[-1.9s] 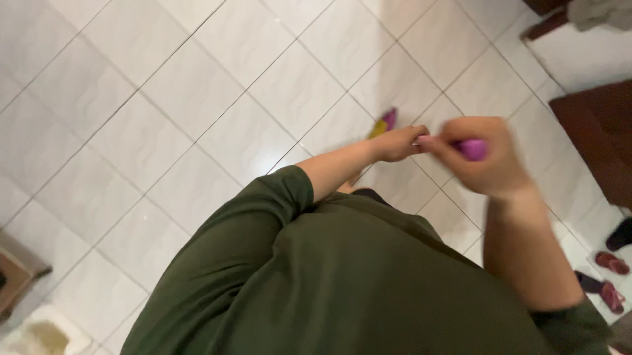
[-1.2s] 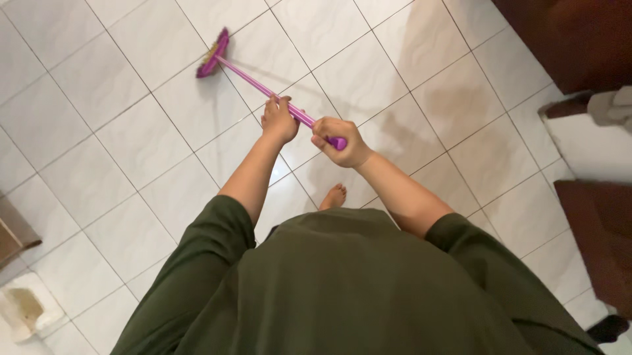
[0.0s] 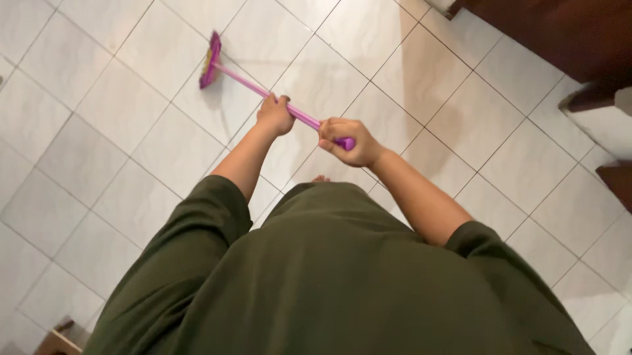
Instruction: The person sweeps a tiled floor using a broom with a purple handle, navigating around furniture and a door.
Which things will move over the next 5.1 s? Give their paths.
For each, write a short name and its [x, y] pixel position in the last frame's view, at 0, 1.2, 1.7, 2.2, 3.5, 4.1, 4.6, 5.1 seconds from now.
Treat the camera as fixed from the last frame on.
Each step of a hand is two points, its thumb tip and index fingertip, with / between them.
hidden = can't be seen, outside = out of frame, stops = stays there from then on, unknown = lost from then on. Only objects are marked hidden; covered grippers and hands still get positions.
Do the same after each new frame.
purple broom: [272, 97] [258, 77] [474, 174] [353, 171] [453, 269] [493, 220] [443, 152] [578, 186]
left hand: [298, 115]/[290, 98] [294, 99]/[277, 78] [475, 193]/[481, 180] [364, 176]/[362, 163] [434, 250]/[439, 235] [460, 209]/[465, 192] [421, 154]/[425, 139] [527, 187]/[532, 173]
right hand: [323, 141]/[331, 144] [297, 120]/[305, 120] [476, 224]/[494, 231] [422, 215]/[421, 217] outside outside/[590, 333] [527, 198]/[527, 195] outside

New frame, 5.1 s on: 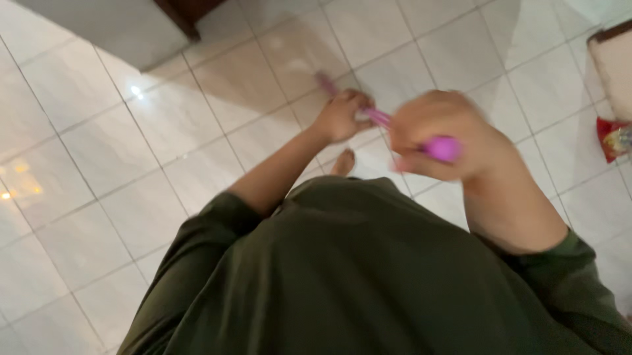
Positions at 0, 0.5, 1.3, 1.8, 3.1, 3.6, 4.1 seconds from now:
purple broom: [377, 116] [308, 72] outside outside outside outside outside
left hand: [375, 125]/[370, 107] [313, 94]/[309, 81] outside outside outside outside outside
right hand: [396, 169]/[422, 155] [376, 60]/[380, 61] outside outside outside outside outside

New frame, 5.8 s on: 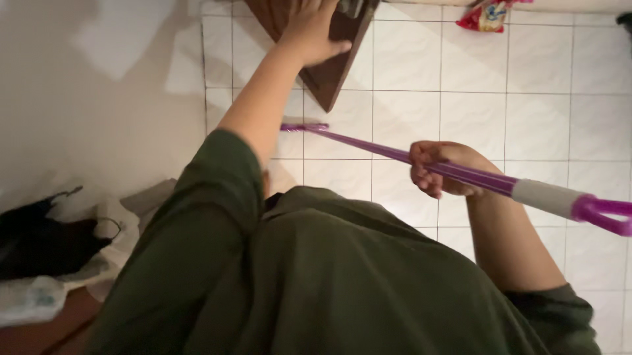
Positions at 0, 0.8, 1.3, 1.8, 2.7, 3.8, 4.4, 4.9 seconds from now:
purple broom: [415, 160] [225, 56] [318, 119] [239, 47] [293, 142] [390, 178] [324, 204] [434, 189]
brown wooden door with metal handle: [321, 39] [310, 73] stops
left hand: [348, 44]/outside [148, 89]/[147, 81] [173, 76]/[174, 71] [153, 87]/[152, 80] [168, 99]/[168, 94] [204, 202]/[208, 198] [233, 180]/[238, 176] [290, 182]/[289, 167]
right hand: [420, 157]/[423, 162] [238, 77]/[239, 79] [353, 147]/[352, 146] [265, 73]/[263, 74] [312, 147]/[307, 142] [415, 187]/[427, 185] [347, 208]/[350, 205] [437, 186]/[443, 186]

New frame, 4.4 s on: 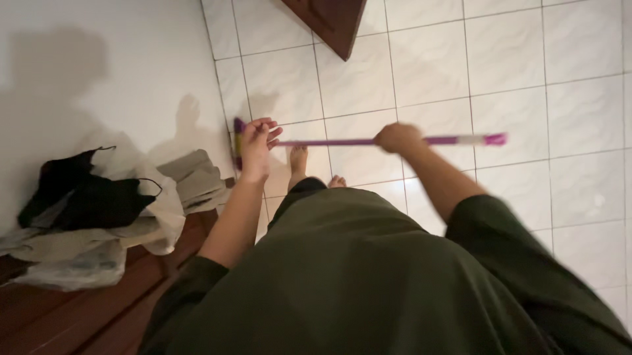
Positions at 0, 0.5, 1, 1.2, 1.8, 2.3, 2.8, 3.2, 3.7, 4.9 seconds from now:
purple broom: [360, 142] [484, 98] [465, 93] [447, 84] [430, 94] [429, 90] [441, 83] [465, 100] [442, 84] [385, 73]
brown wooden door with metal handle: [331, 22] [331, 22] outside outside outside outside outside outside outside [125, 15]
left hand: [264, 125]/[268, 121] [325, 115]/[320, 101] outside outside outside outside outside outside [248, 6]/outside [160, 49]/[115, 31]
right hand: [386, 141]/[388, 139] [488, 93]/[495, 93] [471, 100]/[476, 98] [457, 91]/[464, 87] [438, 100]/[443, 97] [434, 99]/[439, 96] [448, 89]/[454, 87] [470, 108]/[474, 106] [451, 95]/[453, 92] [391, 72]/[401, 69]

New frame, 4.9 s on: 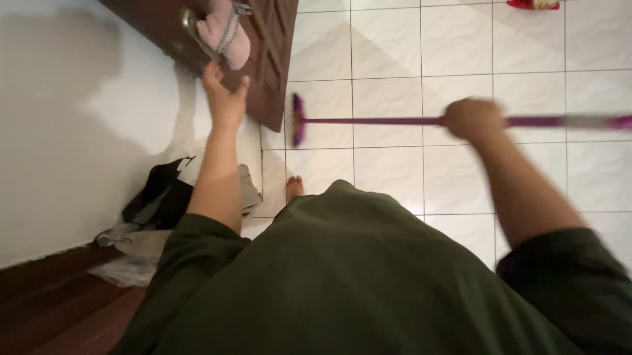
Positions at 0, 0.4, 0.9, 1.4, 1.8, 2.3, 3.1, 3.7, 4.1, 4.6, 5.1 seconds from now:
purple broom: [439, 121] [451, 127] [470, 129] [481, 160] [456, 139] [389, 237] [377, 289] outside [477, 294] [427, 297] [394, 222]
brown wooden door with metal handle: [232, 49] [261, 100] stops
left hand: [246, 78]/[212, 59] [285, 136]/[282, 126] [327, 133]/[325, 126] [365, 133]/[362, 127] [331, 180]/[327, 174] [324, 259]/[308, 231] [386, 310]/[378, 301] [510, 322]/[502, 314] [454, 254]/[449, 251] [410, 267]/[395, 263] [395, 199]/[390, 191]
right hand: [446, 122]/[454, 120] [467, 128]/[474, 128] [483, 131]/[482, 130] [490, 159]/[493, 162] [457, 135]/[462, 135] [387, 242]/[390, 238] outside outside outside [548, 348]/[534, 339] [431, 293]/[446, 295]

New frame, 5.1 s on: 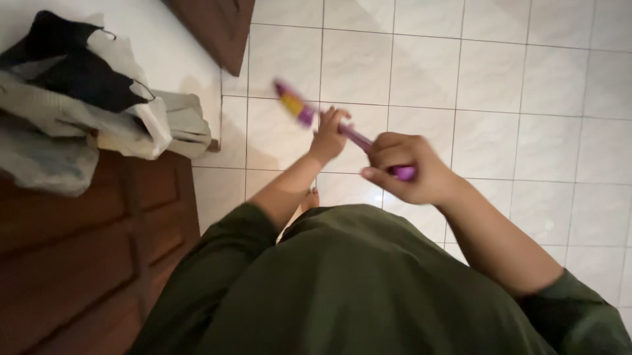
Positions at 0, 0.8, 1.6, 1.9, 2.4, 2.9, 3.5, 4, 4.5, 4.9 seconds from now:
purple broom: [346, 131] [375, 124] [599, 150] [623, 158] [476, 101] [514, 72] [473, 70] [568, 122] [495, 119] [488, 134]
left hand: [353, 126]/[349, 117] [375, 137]/[369, 109] [396, 150]/[390, 141] [433, 153]/[426, 144] [406, 165]/[400, 160] [402, 170]/[396, 165] [410, 150]/[406, 144] [454, 125]/[450, 97] [459, 151]/[468, 121] [453, 142]/[451, 123]
right hand: [370, 175]/[385, 178] [381, 175]/[409, 176] outside outside [504, 113]/[502, 121] [557, 114]/[556, 123] [490, 125]/[492, 123] outside [572, 155]/[556, 162] [585, 166]/[567, 172]

